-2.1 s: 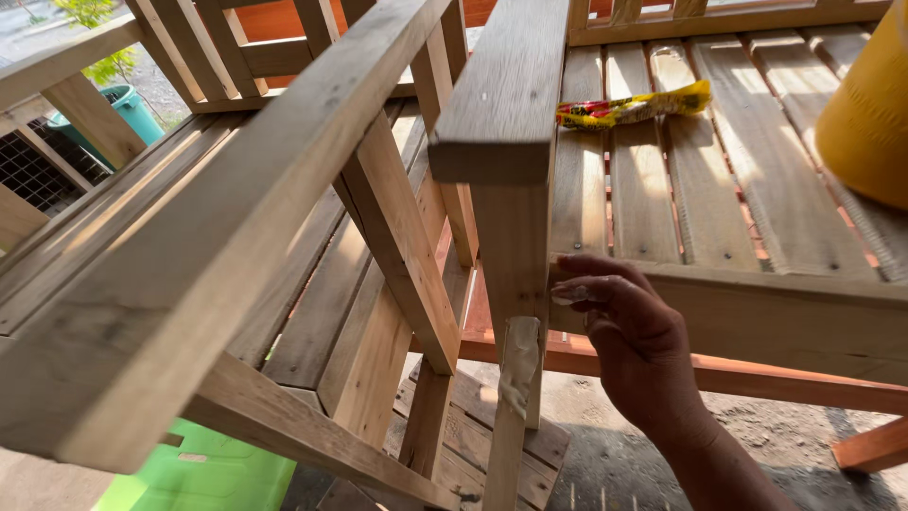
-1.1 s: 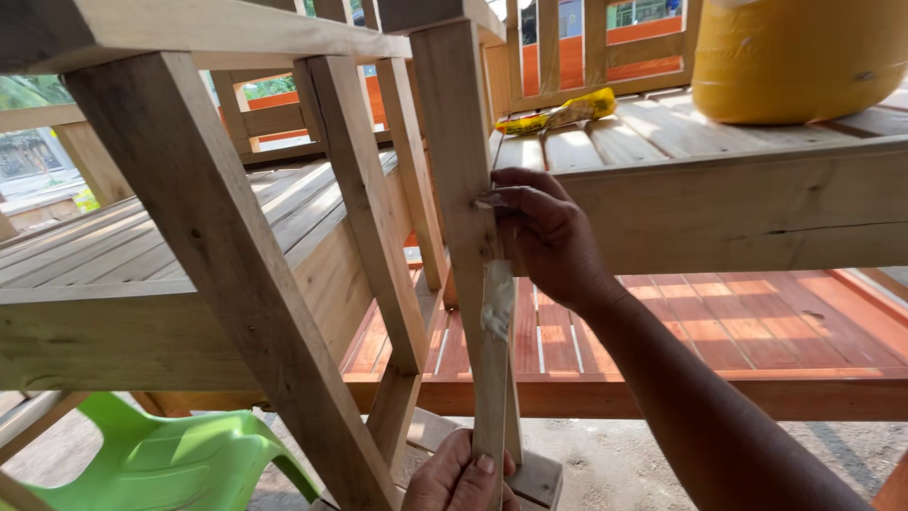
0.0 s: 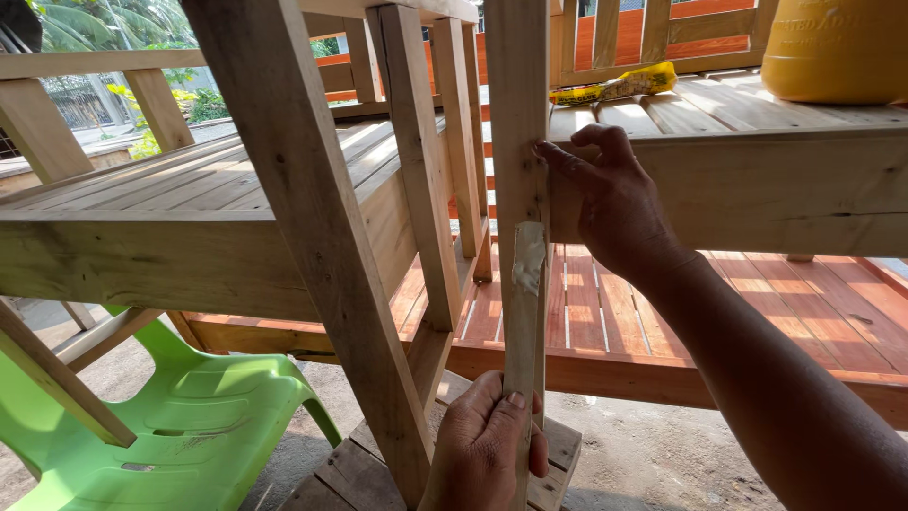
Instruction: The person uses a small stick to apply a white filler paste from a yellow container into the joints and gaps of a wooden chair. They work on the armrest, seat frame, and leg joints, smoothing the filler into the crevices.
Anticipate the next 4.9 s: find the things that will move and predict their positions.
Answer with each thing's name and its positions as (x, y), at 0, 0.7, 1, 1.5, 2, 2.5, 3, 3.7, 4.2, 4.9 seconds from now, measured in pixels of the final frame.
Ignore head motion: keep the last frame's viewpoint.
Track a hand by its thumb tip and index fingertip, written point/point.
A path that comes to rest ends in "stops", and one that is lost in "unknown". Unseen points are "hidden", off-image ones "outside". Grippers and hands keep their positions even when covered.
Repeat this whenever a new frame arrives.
flat wooden stick with white filler on its tip: (522, 362) (497, 371) (503, 371) (497, 380) (505, 388) (499, 388) (499, 393) (508, 400) stops
left hand: (516, 390)/(537, 410) (494, 395)/(514, 417) (500, 392)/(522, 417) (491, 401)/(514, 425) (498, 408)/(519, 434) (495, 408)/(516, 434) (492, 416)/(514, 439) (503, 421)/(525, 443) stops
right hand: (590, 191)/(538, 145) (584, 220)/(529, 194) (580, 224)/(533, 200) (579, 235)/(533, 204) (570, 261)/(522, 254) (589, 259)/(539, 226) (589, 242)/(530, 216) (590, 264)/(541, 255) (594, 256)/(550, 251) (601, 265)/(544, 244)

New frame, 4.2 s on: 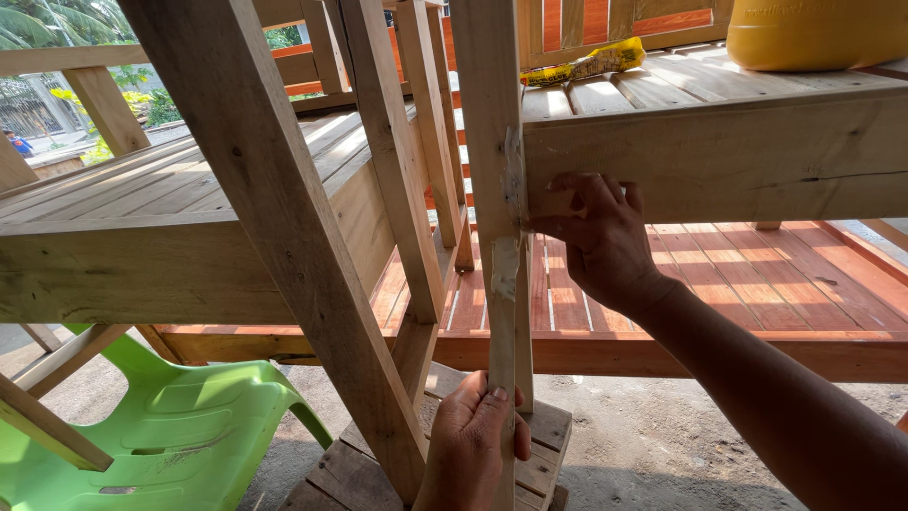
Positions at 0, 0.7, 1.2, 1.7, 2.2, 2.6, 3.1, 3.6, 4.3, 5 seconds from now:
right hand: (566, 226)/(525, 225) (573, 235)/(519, 219) (568, 215)/(508, 207) (566, 189)/(509, 181) (570, 213)/(515, 216) (570, 239)/(521, 237) (584, 260)/(525, 241) (585, 249)/(530, 224) (590, 236)/(525, 212) (587, 256)/(536, 242)

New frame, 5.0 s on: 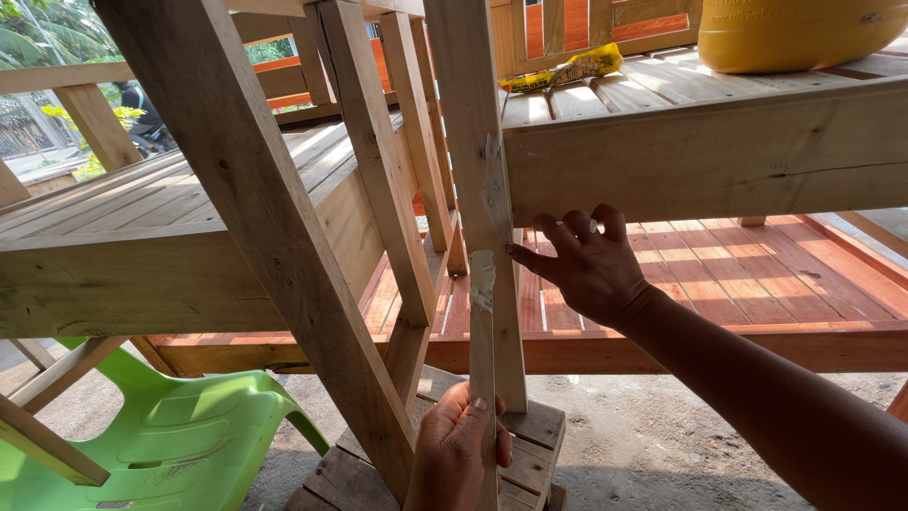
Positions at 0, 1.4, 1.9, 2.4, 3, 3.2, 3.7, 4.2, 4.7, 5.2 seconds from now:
right hand: (558, 257)/(508, 244) (554, 265)/(513, 262) (551, 247)/(498, 224) (559, 254)/(499, 230) (546, 248)/(513, 236) (546, 236)/(507, 223) (556, 239)/(504, 245) (556, 222)/(492, 219) (551, 229)/(507, 234) (560, 255)/(503, 250)

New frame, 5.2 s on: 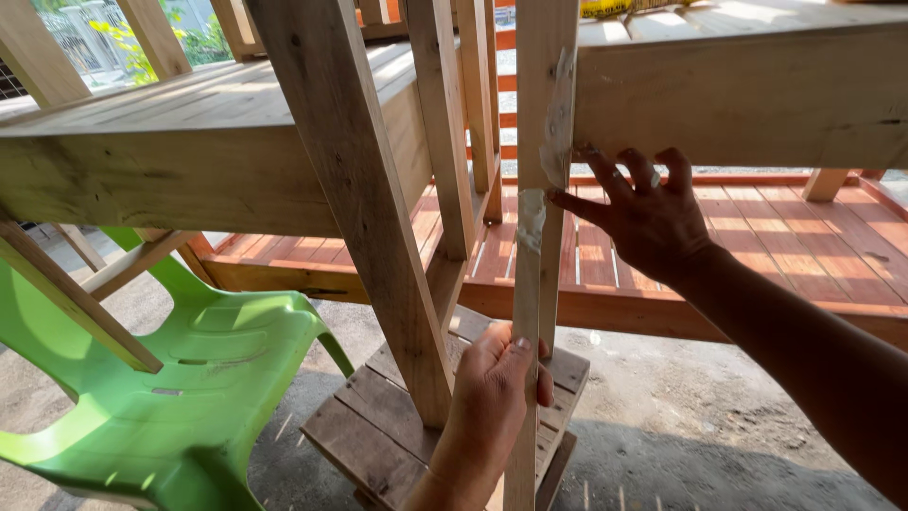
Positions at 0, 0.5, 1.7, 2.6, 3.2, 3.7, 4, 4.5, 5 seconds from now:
flat wooden stick with white filler on its tip: (525, 321) (527, 324) (542, 297) (549, 301) (538, 307) (532, 296) (532, 283) (540, 280) (529, 261)
left hand: (527, 333)/(547, 354) (526, 336)/(549, 360) (541, 310)/(561, 334) (548, 316)/(567, 337) (538, 322)/(554, 340) (533, 310)/(551, 329) (533, 295)/(552, 312) (538, 294)/(556, 314) (530, 276)/(538, 297)
right hand: (612, 201)/(554, 192) (627, 202)/(568, 187) (628, 89)/(597, 46) (624, 180)/(575, 157) (623, 190)/(585, 166) (622, 200)/(561, 173) (623, 215)/(583, 182) (613, 196)/(556, 171) (570, 230)/(567, 191)

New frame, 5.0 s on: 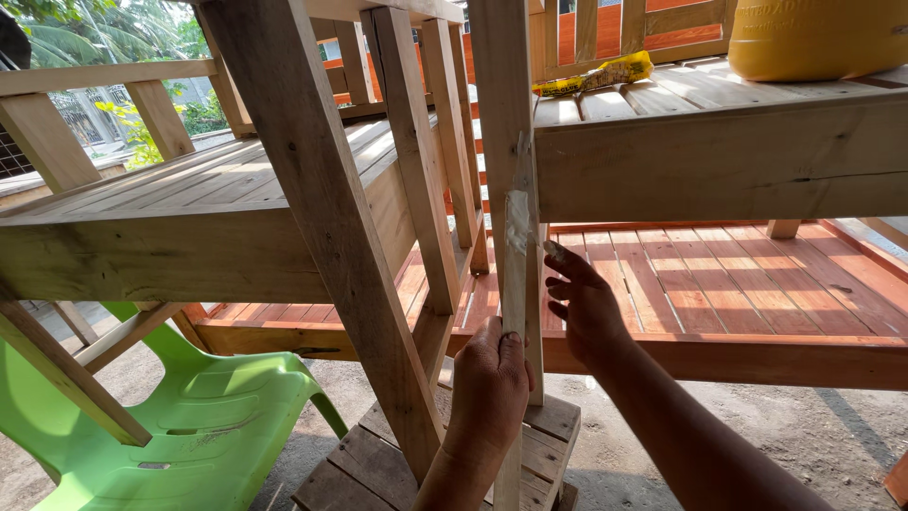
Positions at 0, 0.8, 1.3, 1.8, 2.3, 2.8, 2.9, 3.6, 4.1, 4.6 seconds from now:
flat wooden stick with white filler on its tip: (514, 315) (516, 295) (518, 295) (512, 297) (517, 297) (516, 304) (517, 304) (499, 297) stops
left hand: (515, 330)/(525, 351) (515, 305)/(525, 330) (516, 309)/(521, 333) (510, 309)/(516, 334) (513, 309)/(523, 330) (515, 313)/(525, 333) (516, 314)/(527, 334) (496, 311)/(505, 338) (499, 311)/(507, 337) (500, 307)/(510, 332)
right hand: (552, 280)/(547, 244) (538, 284)/(539, 239) (540, 273)/(539, 223) (544, 260)/(542, 219) (581, 242)/(555, 170) (597, 230)/(537, 201) (593, 233)/(537, 207) (564, 265)/(546, 209) (534, 274)/(530, 206) (537, 272)/(532, 205)

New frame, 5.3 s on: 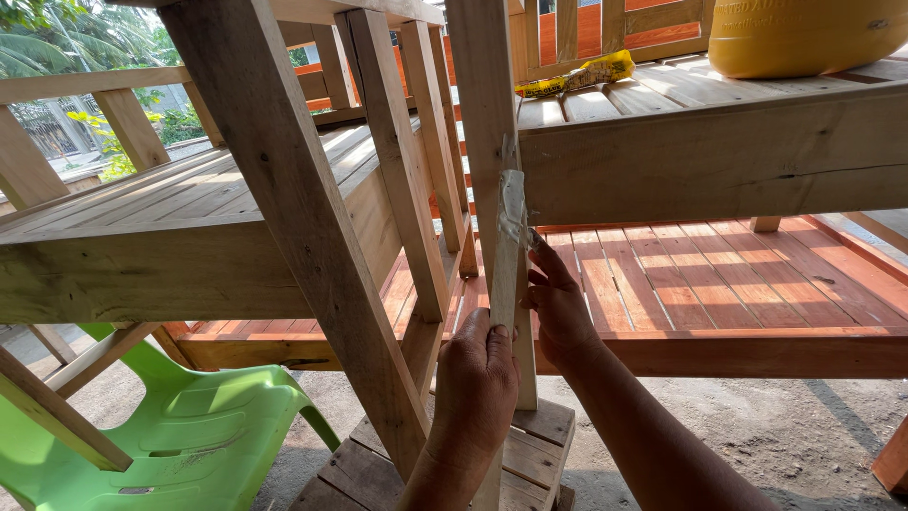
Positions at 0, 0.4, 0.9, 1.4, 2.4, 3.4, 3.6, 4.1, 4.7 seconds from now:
right hand: (526, 297)/(526, 234) (533, 301)/(526, 236) (499, 297)/(532, 237) (535, 299)/(530, 232) (525, 308)/(519, 242) (526, 303)/(523, 230) (532, 286)/(526, 226) (540, 286)/(528, 222) (562, 287)/(532, 233)

